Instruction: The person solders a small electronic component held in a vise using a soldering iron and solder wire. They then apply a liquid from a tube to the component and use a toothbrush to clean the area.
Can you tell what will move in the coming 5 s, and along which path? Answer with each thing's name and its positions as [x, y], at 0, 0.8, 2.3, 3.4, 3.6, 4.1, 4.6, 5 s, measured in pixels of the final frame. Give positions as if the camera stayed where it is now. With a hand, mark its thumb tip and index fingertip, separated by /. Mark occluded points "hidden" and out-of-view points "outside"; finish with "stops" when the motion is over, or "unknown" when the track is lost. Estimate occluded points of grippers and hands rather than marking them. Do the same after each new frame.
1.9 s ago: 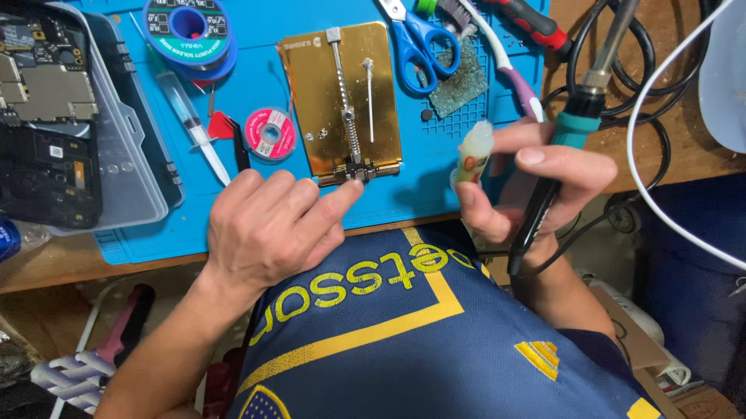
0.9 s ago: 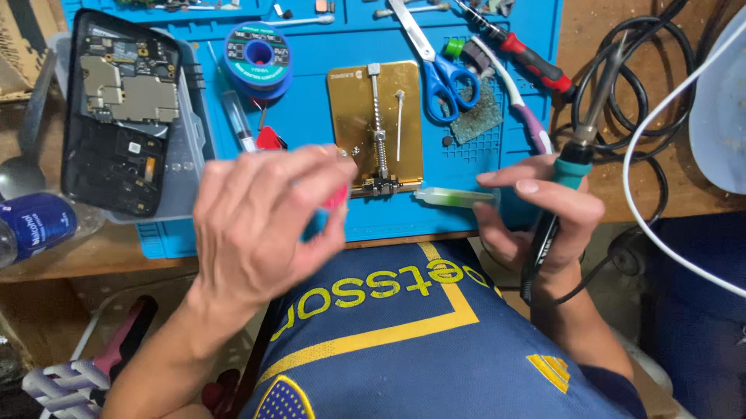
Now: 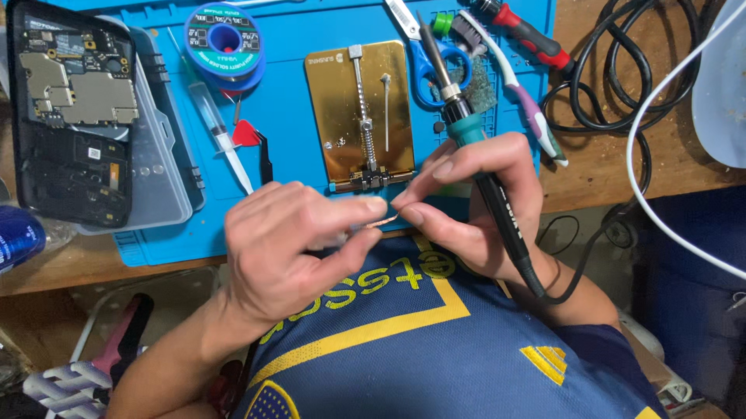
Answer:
soldering iron with teal grip: [466, 130] [525, 188] [452, 217] [447, 217] [448, 219] [457, 220] [461, 220] [453, 218]
left hand: [376, 223]/[375, 211] [360, 192]/[355, 202] [359, 189]/[359, 187] [361, 190]/[360, 192] [361, 190]/[360, 194] [356, 195]/[361, 193] [351, 196]/[362, 196] [356, 189]/[360, 191]
right hand: [410, 209]/[452, 176] [531, 233]/[542, 178] [450, 231]/[466, 217] [447, 231]/[464, 218] [447, 234]/[463, 222] [461, 239]/[476, 223] [466, 238]/[479, 223] [454, 236]/[471, 221]

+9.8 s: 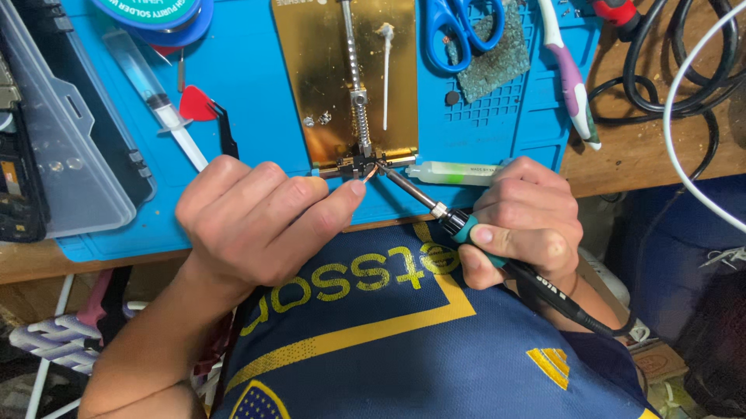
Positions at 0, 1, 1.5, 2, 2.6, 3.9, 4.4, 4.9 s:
soldering iron with teal grip: [469, 229] [495, 113] [485, 113] [471, 100] [467, 102] [530, 210] [564, 255] [726, 304]
small red and white desoldering wick spool: hidden hidden hidden hidden hidden [229, 214] [262, 205] [292, 198]
left hand: [347, 184]/[356, 185] [353, 191]/[347, 201] [352, 189]/[350, 199] [354, 188]/[352, 197] [355, 192]/[353, 201] [251, 172]/[282, 183] [312, 228]/[305, 215] [339, 231]/[314, 224]
right hand: [468, 248]/[489, 238] [542, 111]/[505, 77] [524, 103]/[492, 75] [503, 77]/[473, 64] [500, 75]/[468, 64] [574, 251]/[558, 195] [597, 296]/[586, 252] outside/[729, 304]

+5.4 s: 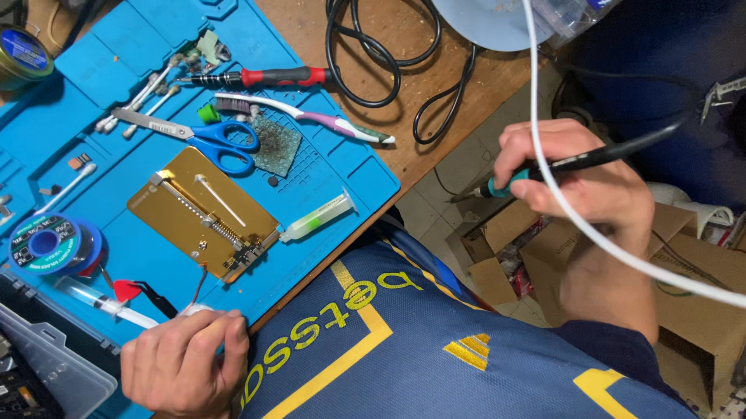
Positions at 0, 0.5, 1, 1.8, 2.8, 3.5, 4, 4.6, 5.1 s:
soldering iron with teal grip: [507, 183] [461, 178] hidden hidden hidden hidden hidden hidden hidden
flux syringe tube with green label: [318, 218] [318, 218] [318, 218] [318, 218] [319, 193] [312, 199] [264, 278] [120, 309] [129, 303]
small red and white desoldering wick spool: [198, 312] [201, 312] [200, 314] [168, 338] hidden hidden hidden hidden [176, 340]
purple and white toothbrush: [302, 115] [302, 115] [302, 115] [302, 115] [302, 115] [302, 115] [302, 115] [301, 115] [335, 136]
left hand: [238, 316]/[230, 317] [240, 317]/[233, 319] [235, 315]/[231, 323] [200, 362]/[189, 365] [139, 302]/[134, 271] [121, 278]/[120, 282] [254, 310]/[229, 302] [111, 365]/[73, 330] [101, 312]/[66, 309]
right hand: [512, 190]/[506, 190] [447, 189]/[472, 197] [424, 169]/[447, 174] [364, 279]/[358, 275] [292, 214]/[292, 196] [276, 220]/[278, 203] [239, 333]/[244, 286] [316, 148]/[310, 120] [339, 168]/[359, 156]

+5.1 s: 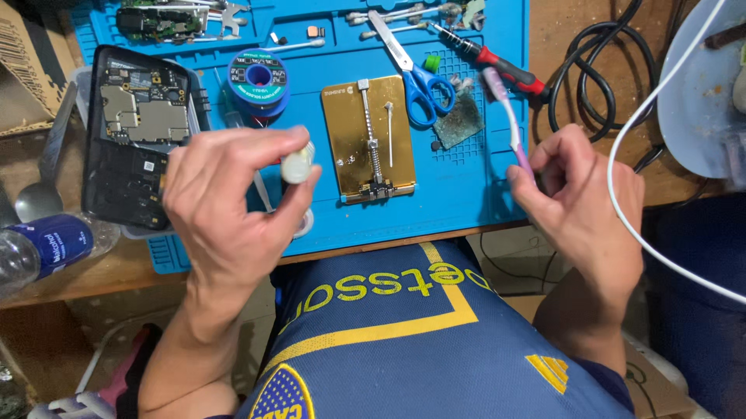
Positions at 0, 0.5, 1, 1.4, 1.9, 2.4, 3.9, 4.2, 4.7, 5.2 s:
flux syringe tube with green label: [297, 165] [308, 129] [303, 138] [304, 149] [363, 271] [338, 276] [356, 216] [296, 214] [321, 227] [346, 244]
purple and white toothbrush: [516, 142] [499, 146] [493, 150] [493, 152] [482, 151] [482, 151] [523, 184] [454, 240] [431, 245] [430, 247]
left hand: [315, 157]/[298, 137] [333, 116]/[304, 115] [319, 137]/[292, 122] [320, 139]/[287, 141] [382, 292]/[356, 261] [350, 293]/[336, 263] [369, 232]/[342, 203] [302, 230]/[286, 196] [324, 247]/[310, 213] [354, 266]/[331, 237]
right hand: [514, 169]/[540, 170] [496, 169]/[529, 156] [490, 178]/[514, 156] [487, 178]/[510, 156] [379, 288]/[378, 251] [358, 314]/[369, 269] [508, 215]/[523, 215] [452, 248]/[463, 230] [444, 258]/[457, 230] [436, 259]/[445, 239]

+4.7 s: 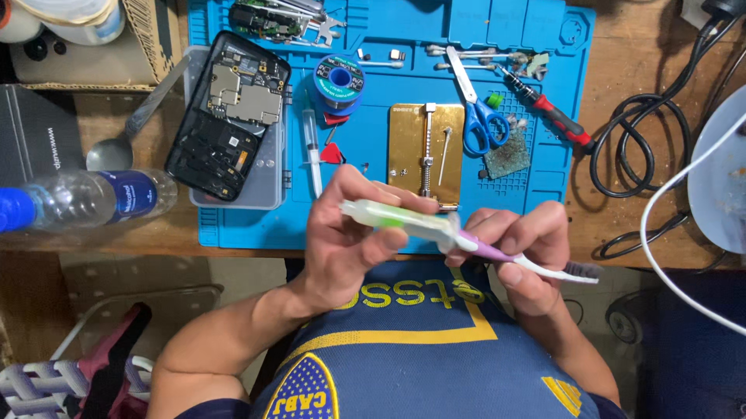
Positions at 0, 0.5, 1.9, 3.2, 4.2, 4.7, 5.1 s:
flux syringe tube with green label: [400, 221] [421, 239] [371, 211] [558, 213] [552, 213] [553, 214] [527, 209]
purple and white toothbrush: [495, 255] [487, 259] [532, 206] [515, 196] stops
tiny silver metal component: [403, 172] [403, 172] [403, 172] [403, 172] hidden hidden [438, 218]
left hand: [402, 238]/[387, 208] [427, 260]/[404, 232] [385, 222]/[365, 198] [409, 167]/[406, 162] [408, 153]/[408, 162] [409, 152]/[406, 163] [440, 211]/[444, 202]
right hand: [503, 270]/[514, 248] [487, 272]/[498, 255] [516, 222]/[542, 181] [564, 230]/[568, 202] [558, 227]/[563, 201] [556, 227]/[565, 200] [536, 224]/[539, 199]

